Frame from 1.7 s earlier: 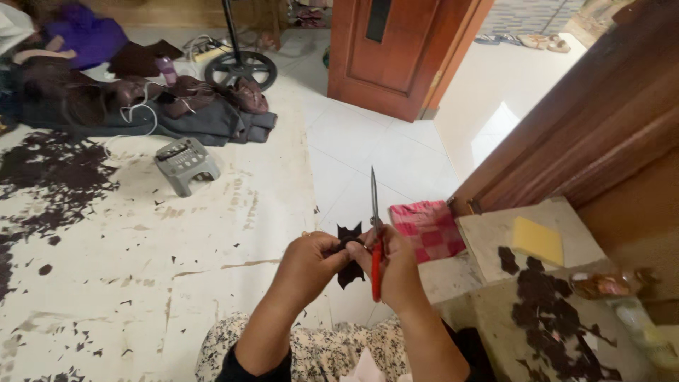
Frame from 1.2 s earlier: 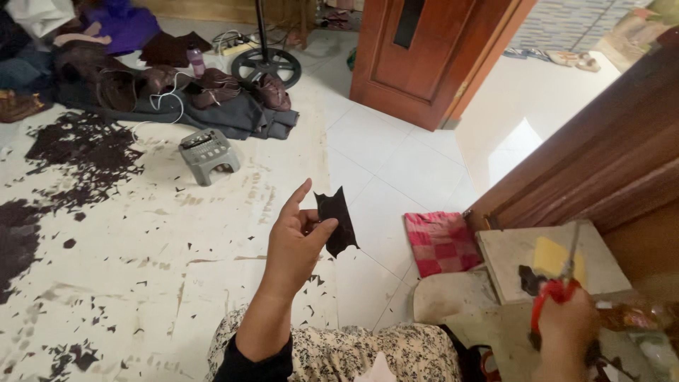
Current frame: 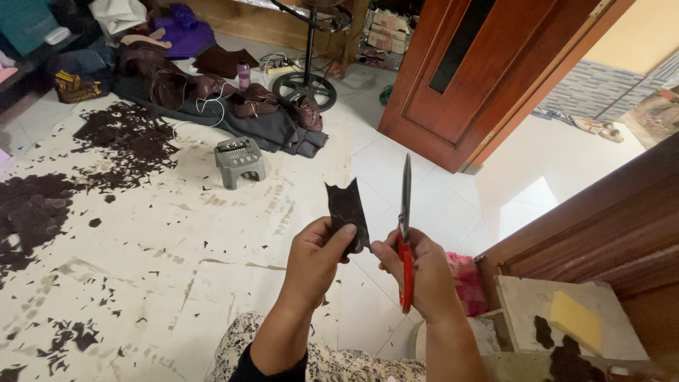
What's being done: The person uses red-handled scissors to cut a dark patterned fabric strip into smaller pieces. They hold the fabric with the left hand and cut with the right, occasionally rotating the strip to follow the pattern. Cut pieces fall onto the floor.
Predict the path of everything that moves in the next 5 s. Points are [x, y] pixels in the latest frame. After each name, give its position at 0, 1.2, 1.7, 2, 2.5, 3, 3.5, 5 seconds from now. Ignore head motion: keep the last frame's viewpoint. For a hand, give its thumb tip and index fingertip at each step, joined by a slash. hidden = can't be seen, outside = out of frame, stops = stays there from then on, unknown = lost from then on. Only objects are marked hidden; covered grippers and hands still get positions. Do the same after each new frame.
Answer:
red-handled scissors: [405, 236] [392, 275] [394, 275] [392, 274] [401, 273] stops
dark patterned fabric strip: [347, 214] [363, 215] [366, 214] [367, 214] [378, 218] [376, 222] [373, 224] [379, 219]
left hand: [350, 228]/[355, 232] [372, 233]/[368, 230] [372, 234]/[370, 231] [371, 234]/[370, 229] [383, 238]/[381, 233] [387, 241]/[385, 235] [387, 236]/[382, 236] [386, 235]/[380, 236]
right hand: [376, 249]/[385, 251] [385, 277]/[384, 297] [386, 278]/[388, 300] [387, 279]/[389, 301] [395, 277]/[393, 295] [400, 275]/[393, 294] [395, 269]/[386, 288] [393, 273]/[390, 295]

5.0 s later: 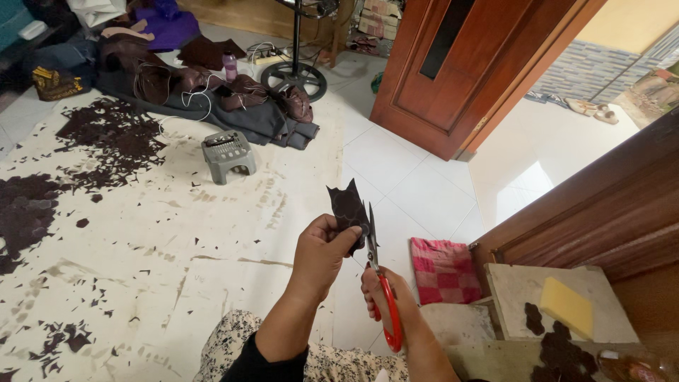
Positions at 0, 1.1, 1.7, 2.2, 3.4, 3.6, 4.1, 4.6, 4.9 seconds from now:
dark patterned fabric strip: [349, 212] [357, 210] [374, 213] [377, 215] [378, 221] stops
left hand: [357, 229]/[350, 231] [352, 230]/[344, 215] [364, 231]/[357, 220] [363, 231]/[357, 223] [365, 236]/[361, 232] [364, 236]/[359, 231] [362, 235]/[357, 231] [364, 237]/[358, 231] [369, 239]/[361, 233]
right hand: [367, 268]/[366, 291] [365, 272]/[367, 296] [371, 271]/[369, 291] [374, 273]/[371, 293] [376, 277]/[373, 296] [382, 276]/[371, 298] [374, 276]/[371, 292] stops

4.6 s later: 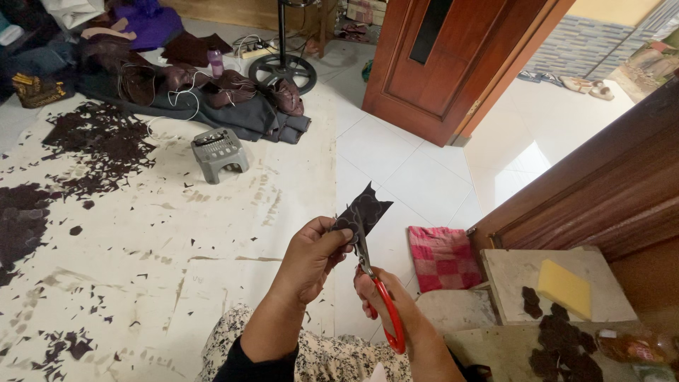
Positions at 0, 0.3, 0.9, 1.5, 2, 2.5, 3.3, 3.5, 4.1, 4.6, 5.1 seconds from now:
dark patterned fabric strip: [362, 213] [363, 217] [357, 208] [363, 210] [357, 211] [354, 210] [363, 210] [362, 214] [375, 213] [372, 223] [363, 225]
left hand: [346, 234]/[340, 227] [351, 236]/[343, 230] [346, 228]/[340, 225] [350, 230]/[343, 228] [351, 231]/[344, 234] [350, 231]/[343, 232] [348, 227]/[350, 228] [347, 228]/[348, 230] [360, 226]/[361, 229] [356, 230]/[360, 232] [347, 228]/[350, 230]

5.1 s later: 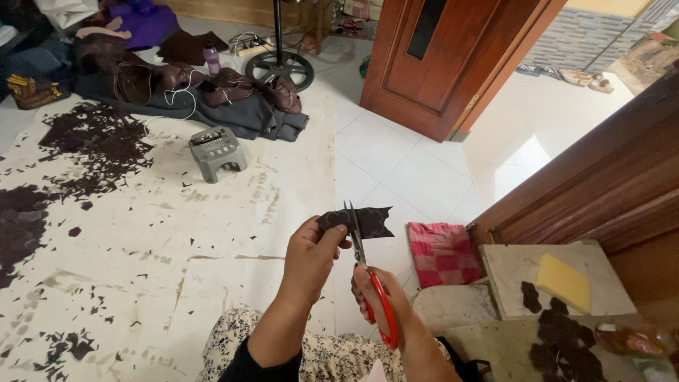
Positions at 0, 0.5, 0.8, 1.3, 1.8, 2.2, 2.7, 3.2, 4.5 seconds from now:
left hand: [342, 226]/[345, 229] [344, 228]/[348, 231] [343, 228]/[345, 232] [344, 230]/[347, 234] [343, 227]/[347, 228] [341, 228]/[345, 231] [336, 228]/[338, 225] [338, 232]/[342, 232] [347, 231]/[356, 236]

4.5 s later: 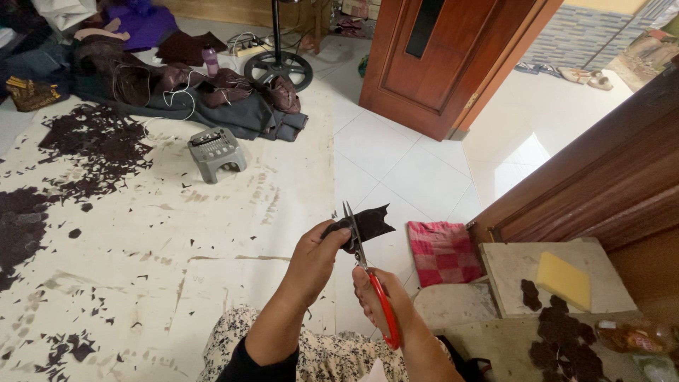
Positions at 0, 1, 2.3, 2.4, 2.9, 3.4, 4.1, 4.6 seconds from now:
red-handled scissors: [364, 264] [363, 267] [368, 269] [369, 268] [385, 273] [379, 228] [379, 247] [403, 247]
dark patterned fabric strip: [361, 226] [357, 231] [362, 228] [363, 227] [358, 241] [346, 293] [335, 256] [334, 236]
dark flower-shaped fabric cutout: hidden hidden hidden hidden [330, 226] [353, 250] [341, 267] [360, 259]
left hand: [345, 230]/[355, 235] [343, 235]/[347, 240] [339, 230]/[347, 231] [339, 230]/[349, 230] [335, 232]/[342, 237] [364, 263]/[360, 263] [342, 229]/[331, 213] [333, 226]/[351, 214]
right hand: [358, 268]/[361, 293] [357, 272]/[362, 296] [360, 276]/[372, 300] [361, 277]/[372, 301] [389, 282]/[380, 306] [358, 247]/[369, 239] [346, 260]/[358, 259] [364, 255]/[376, 257]

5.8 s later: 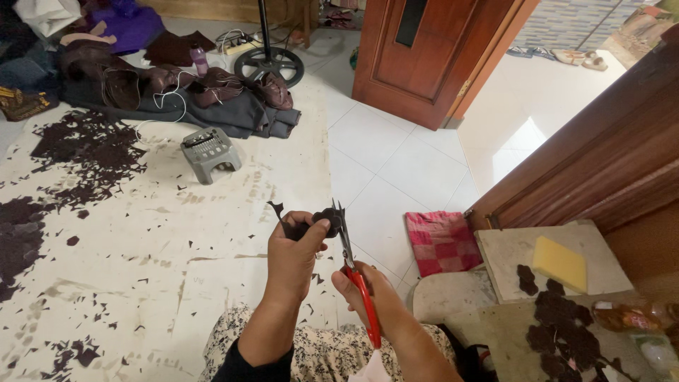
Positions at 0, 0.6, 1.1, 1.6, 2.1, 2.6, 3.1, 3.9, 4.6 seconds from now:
dark patterned fabric strip: [290, 226] [282, 229] [282, 230] [277, 229] [273, 227] [277, 226] [275, 226] [285, 229] [294, 227]
dark flower-shaped fabric cutout: [329, 222] [320, 225] [318, 224] [313, 225] [308, 224] [312, 223] [309, 223] [316, 232] [331, 229]
left hand: [323, 221]/[315, 224] [315, 226]/[305, 229] [320, 226]/[303, 227] [315, 226]/[300, 226] [309, 224]/[297, 220] [314, 224]/[301, 221] [310, 225]/[300, 221] [319, 232]/[310, 228] [324, 229]/[314, 230]

